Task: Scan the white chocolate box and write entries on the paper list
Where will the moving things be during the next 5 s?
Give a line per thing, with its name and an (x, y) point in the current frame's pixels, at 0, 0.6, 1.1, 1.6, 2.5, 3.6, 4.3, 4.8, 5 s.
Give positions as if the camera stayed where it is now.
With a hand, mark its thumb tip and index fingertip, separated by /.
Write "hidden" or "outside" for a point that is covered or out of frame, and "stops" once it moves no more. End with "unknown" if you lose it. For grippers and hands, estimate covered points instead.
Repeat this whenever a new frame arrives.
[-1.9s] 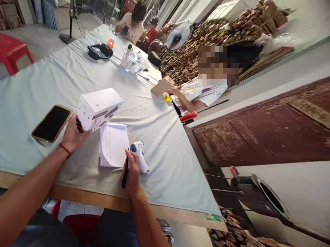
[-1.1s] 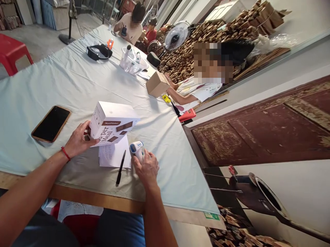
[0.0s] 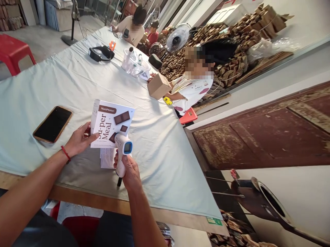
white chocolate box: (111, 125) (112, 125) (110, 125) (105, 117) (96, 104) stops
white and blue handheld scanner: (123, 151) (120, 154) (121, 157) (131, 158) (145, 159) stops
black pen: (120, 180) (120, 180) (120, 180) (120, 180) (125, 170) (134, 171) (131, 170) stops
right hand: (125, 155)/(117, 159) (119, 157)/(114, 159) (121, 160)/(115, 163) (129, 161)/(126, 160) (126, 164)/(122, 157) (118, 164)/(118, 165) stops

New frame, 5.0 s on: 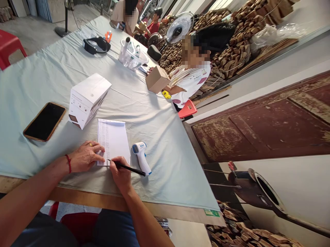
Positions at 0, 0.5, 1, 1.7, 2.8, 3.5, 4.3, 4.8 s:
white chocolate box: (89, 100) (89, 100) (89, 100) (89, 100) hidden (105, 117) (104, 119) (105, 120)
white and blue handheld scanner: (141, 156) (141, 156) (141, 156) (141, 156) (141, 156) (141, 152) (119, 151) (116, 149)
black pen: (127, 167) (128, 168) (128, 167) (130, 167) (131, 169) (110, 162) stops
right hand: (112, 162)/(112, 163) (113, 162)/(113, 164) (113, 162)/(113, 164) (115, 161)/(114, 164) (114, 159)/(113, 160) (135, 155)/(140, 148) (118, 155)/(111, 156) (115, 153)/(108, 156)

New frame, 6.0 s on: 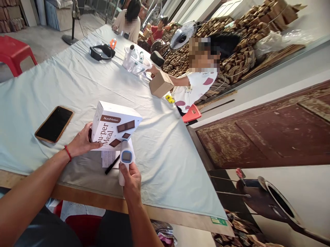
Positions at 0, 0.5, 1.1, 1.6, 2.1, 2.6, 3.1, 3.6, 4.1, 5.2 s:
white chocolate box: (115, 126) (112, 124) (104, 110) stops
white and blue handheld scanner: (126, 160) (142, 159) (138, 153) stops
black pen: (113, 163) (113, 163) (113, 163) (117, 161) (149, 172) (139, 169) stops
left hand: (104, 145)/(98, 126) (104, 140)/(94, 126) (95, 129)/(84, 113) (105, 152)/(108, 155) (105, 158)/(110, 159) (106, 159)/(106, 164) stops
right hand: (120, 164)/(120, 159) (137, 161)/(136, 163) (135, 157)/(139, 155) (125, 160)/(119, 153) (130, 162)/(130, 163) (119, 163)/(121, 166) (117, 163)/(117, 167) (117, 164)/(117, 167) (117, 164)/(117, 167) (119, 164)/(120, 167)

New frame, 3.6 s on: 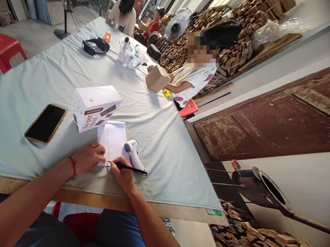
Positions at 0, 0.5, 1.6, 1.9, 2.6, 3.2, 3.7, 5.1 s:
white chocolate box: (96, 108) (96, 108) (96, 108) (96, 108) (97, 108) (97, 109) (108, 118) (105, 113)
white and blue handheld scanner: (134, 153) (134, 153) (134, 153) (134, 153) (134, 153) (133, 153) (122, 151) (118, 154)
black pen: (128, 167) (128, 168) (131, 168) (130, 167) (114, 171) (108, 173) stops
left hand: (98, 159)/(104, 163) (98, 159)/(103, 163) (100, 159)/(104, 163) (100, 159)/(104, 163) (87, 131)/(85, 127) (87, 131)/(77, 114) (94, 134)/(89, 123) (91, 133)/(83, 119)
right hand: (112, 162)/(113, 166) (112, 162)/(113, 165) (115, 162)/(116, 165) (115, 162)/(117, 166) (116, 161)/(108, 153) (131, 157)/(137, 152) (124, 152)/(119, 157) (116, 156)/(113, 158)

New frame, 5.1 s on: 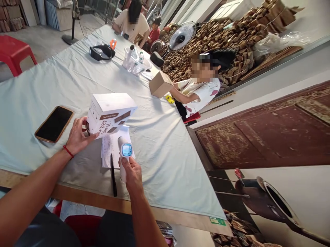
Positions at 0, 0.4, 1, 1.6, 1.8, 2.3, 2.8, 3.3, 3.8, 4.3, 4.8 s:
white chocolate box: (111, 115) (103, 110) stops
white and blue handheld scanner: (125, 155) (133, 157) (131, 153) stops
black pen: (113, 175) (113, 175) (113, 175) (121, 169) (120, 170) (134, 171) stops
left hand: (98, 135)/(90, 121) (93, 132)/(84, 116) (106, 145)/(106, 142) (106, 161)/(104, 163) (106, 161)/(105, 164) (107, 163)/(107, 165) stops
right hand: (122, 157)/(118, 159) (129, 159)/(127, 159) (127, 159)/(133, 153) (124, 165)/(118, 158) (120, 165)/(119, 161) (121, 163)/(121, 164) (121, 165)/(121, 168) stops

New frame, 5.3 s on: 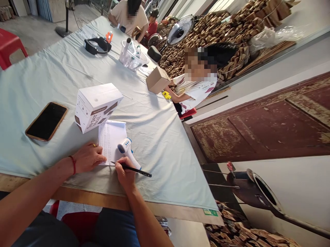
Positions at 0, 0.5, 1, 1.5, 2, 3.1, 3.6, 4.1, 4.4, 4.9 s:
right hand: (118, 163)/(118, 166) (118, 162)/(118, 166) (117, 163)/(118, 167) (118, 163)/(119, 167) (117, 163)/(118, 167) (119, 160)/(117, 159) (119, 159)/(117, 161) (116, 160)/(116, 161) stops

